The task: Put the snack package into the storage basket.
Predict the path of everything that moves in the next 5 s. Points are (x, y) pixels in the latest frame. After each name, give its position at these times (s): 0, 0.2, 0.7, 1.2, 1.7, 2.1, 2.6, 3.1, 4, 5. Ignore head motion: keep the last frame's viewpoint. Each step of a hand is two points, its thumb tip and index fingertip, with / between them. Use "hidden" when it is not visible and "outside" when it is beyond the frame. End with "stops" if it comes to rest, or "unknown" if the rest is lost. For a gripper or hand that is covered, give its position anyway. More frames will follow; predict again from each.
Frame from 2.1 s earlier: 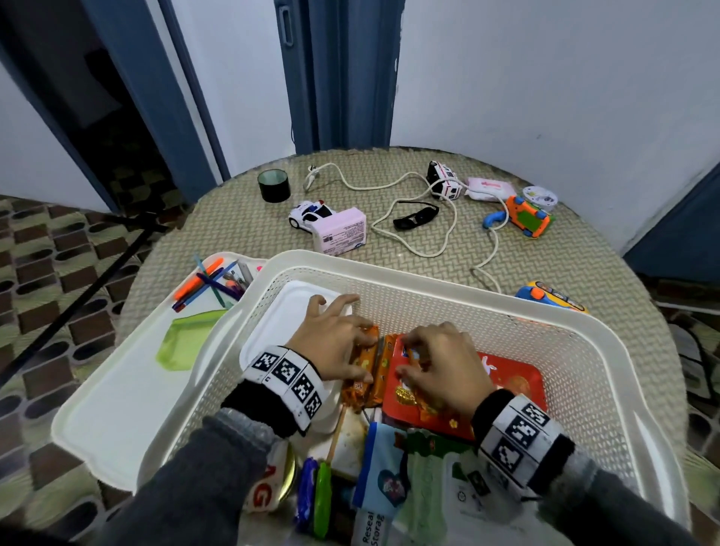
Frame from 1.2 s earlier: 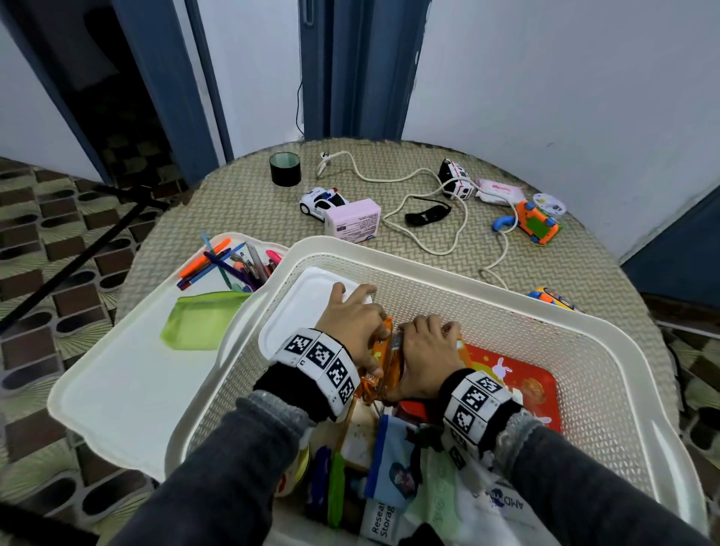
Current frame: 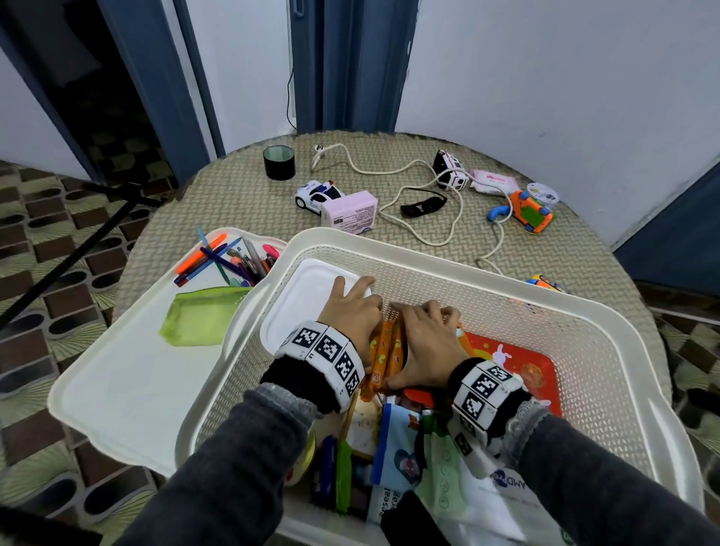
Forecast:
orange snack package: (464, 341) (464, 341) (464, 341) (464, 341) (457, 363) (443, 358) (404, 348) (399, 332) (391, 349) (385, 352)
left hand: (372, 363)/(374, 329) (373, 364)/(375, 326) (374, 360)/(375, 328) (373, 361)/(379, 334) (375, 347)/(371, 344) (370, 347)/(361, 347) (373, 350)/(359, 343) (370, 346)/(360, 338) (370, 351)/(367, 336) (373, 344)/(374, 331)
right hand: (377, 387)/(394, 304) (378, 405)/(384, 303) (371, 388)/(381, 297) (386, 381)/(388, 309) (456, 359)/(468, 337) (430, 352)/(445, 323) (400, 337)/(418, 325) (376, 349)/(410, 301) (378, 363)/(392, 310) (376, 371)/(384, 328)

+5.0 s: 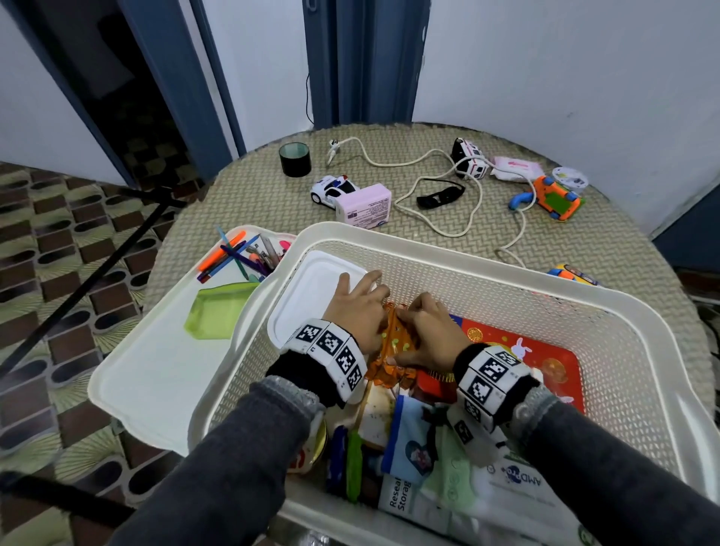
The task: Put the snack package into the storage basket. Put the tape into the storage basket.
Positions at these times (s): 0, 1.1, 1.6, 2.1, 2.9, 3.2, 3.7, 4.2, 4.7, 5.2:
orange snack package: (396, 344) (417, 348) stops
black tape roll: (295, 159) (295, 159) (295, 159) (295, 159) (295, 159) (295, 159) (295, 159) (295, 159) (296, 159) (295, 174)
left hand: (383, 336)/(385, 323) (346, 259)/(360, 248) outside outside outside (6, 225)/(19, 217) (133, 189)/(152, 180) (231, 183)/(247, 170) (227, 185)/(256, 168) (230, 195)/(255, 169)
right hand: (386, 363)/(396, 321) (402, 283)/(386, 268) (39, 316)/(4, 305) outside (84, 301)/(78, 295) (113, 259)/(112, 253) (168, 235)/(169, 231) (228, 201)/(221, 190) (274, 145)/(299, 137) (269, 163)/(297, 151)

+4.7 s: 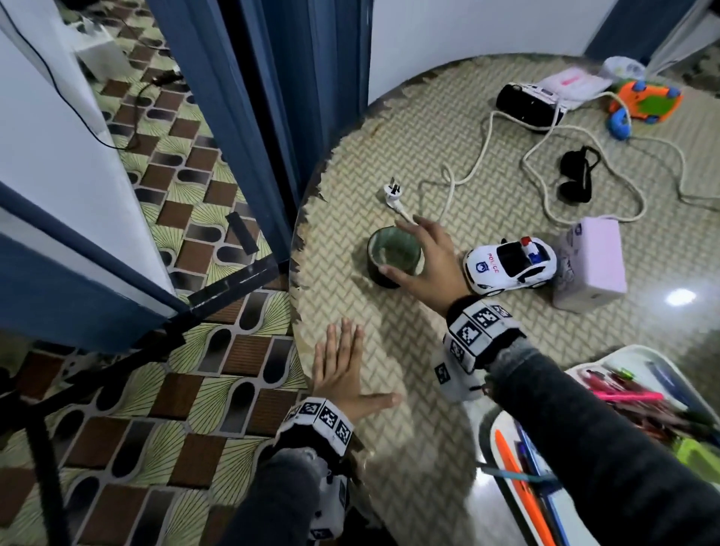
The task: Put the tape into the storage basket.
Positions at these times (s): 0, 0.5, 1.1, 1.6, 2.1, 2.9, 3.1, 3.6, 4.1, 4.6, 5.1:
black tape roll: (393, 257) (389, 274) (480, 366) outside hidden outside outside outside outside outside outside
left hand: (410, 397)/(357, 319) (404, 400)/(357, 321) (400, 391)/(358, 320) (678, 457)/(690, 421) outside outside outside outside outside outside outside
right hand: (381, 270)/(398, 226) (371, 296)/(387, 245) (456, 384)/(500, 329) outside unknown

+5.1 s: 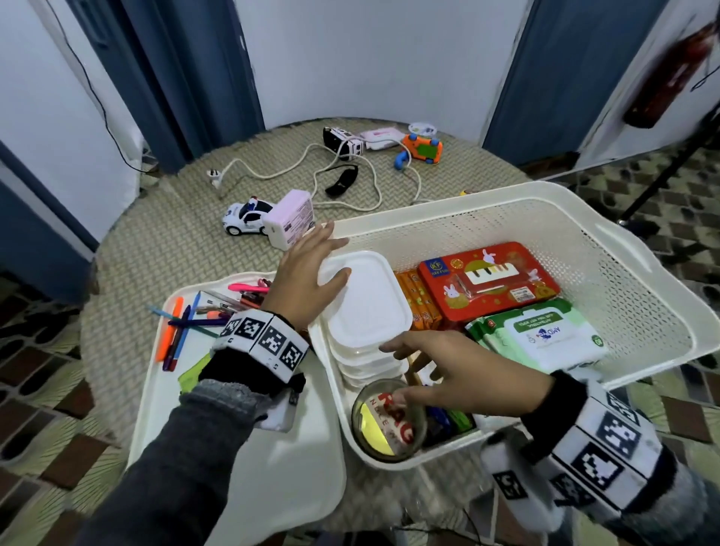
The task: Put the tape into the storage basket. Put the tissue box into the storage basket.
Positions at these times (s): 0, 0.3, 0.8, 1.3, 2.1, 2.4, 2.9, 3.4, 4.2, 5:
pink tissue pack: (289, 218) (289, 218) (289, 218) (289, 218) (289, 218) (290, 213) (274, 213) (215, 200) (384, 167) (489, 309)
left hand: (354, 270)/(348, 237) (286, 290)/(290, 265) (192, 313)/(195, 291) (125, 294)/(128, 275) (239, 238)/(245, 234) (266, 235)/(269, 236) (250, 232)/(259, 229) (197, 212)/(201, 189) (370, 180)/(339, 82) (471, 309)/(445, 269)
right hand: (389, 395)/(374, 342) (346, 365)/(331, 320) (190, 342)/(180, 321) (188, 318)/(196, 297) (266, 222)/(286, 208) (263, 214)/(290, 199) (262, 220)/(285, 203) (206, 218)/(234, 180) (388, 197)/(458, 101) (511, 311)/(501, 252)

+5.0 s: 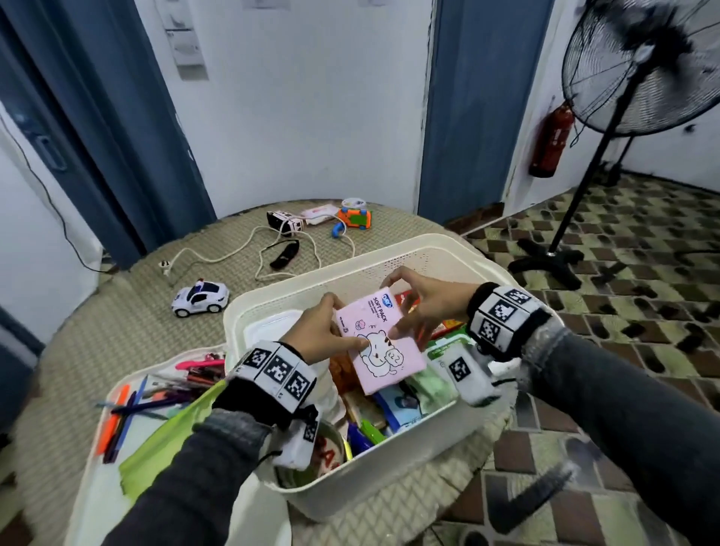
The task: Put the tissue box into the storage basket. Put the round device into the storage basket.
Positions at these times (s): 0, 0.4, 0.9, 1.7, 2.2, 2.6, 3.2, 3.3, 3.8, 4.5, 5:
pink tissue pack: (379, 340) (380, 371) (395, 396) stops
left hand: (369, 343)/(346, 314) (364, 365)/(357, 344) (374, 392)/(360, 373) (384, 371)/(374, 353) (480, 276)/(476, 275) (644, 273)/(645, 271) (667, 259)/(667, 254) (644, 251)/(643, 244) (577, 251)/(578, 245) (484, 197)/(481, 189) (418, 182)/(413, 175)
right hand: (397, 339)/(387, 293) (400, 360)/(383, 330) (406, 376)/(386, 363) (399, 351)/(387, 335) (494, 284)/(486, 278) (668, 300)/(666, 288) (693, 274)/(687, 265) (670, 261)/(664, 253) (620, 254)/(612, 251) (501, 195)/(496, 193) (430, 185)/(425, 181)

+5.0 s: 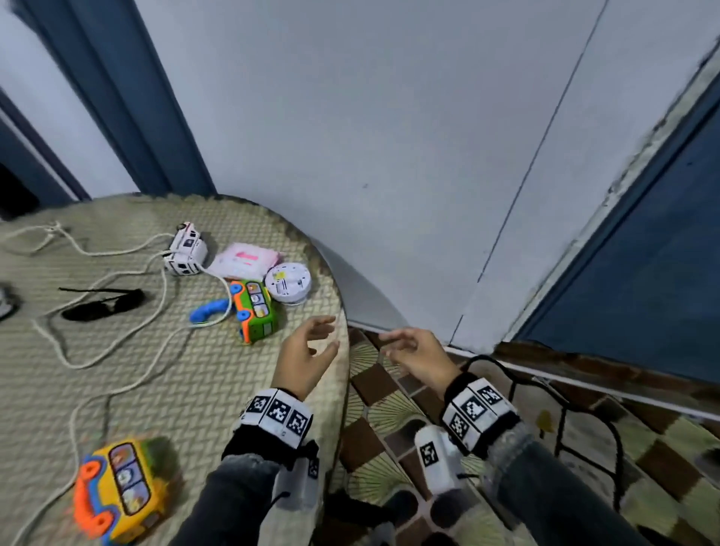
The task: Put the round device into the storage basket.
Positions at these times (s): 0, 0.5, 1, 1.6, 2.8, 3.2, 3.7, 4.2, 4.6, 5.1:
round white device: (288, 283) (288, 283) (288, 282) (243, 254) outside outside outside outside outside outside
white mounting plate: hidden hidden hidden (292, 271) (49, 45) outside outside outside outside outside
left hand: (338, 343)/(337, 322) (301, 299)/(277, 281) (291, 297)/(256, 272) (267, 266)/(221, 254) (1, 131)/outside outside outside outside outside outside
right hand: (391, 358)/(379, 344) (327, 284)/(324, 273) (298, 275)/(294, 267) (269, 245)/(260, 243) (75, 96)/(61, 51) outside outside outside outside outside

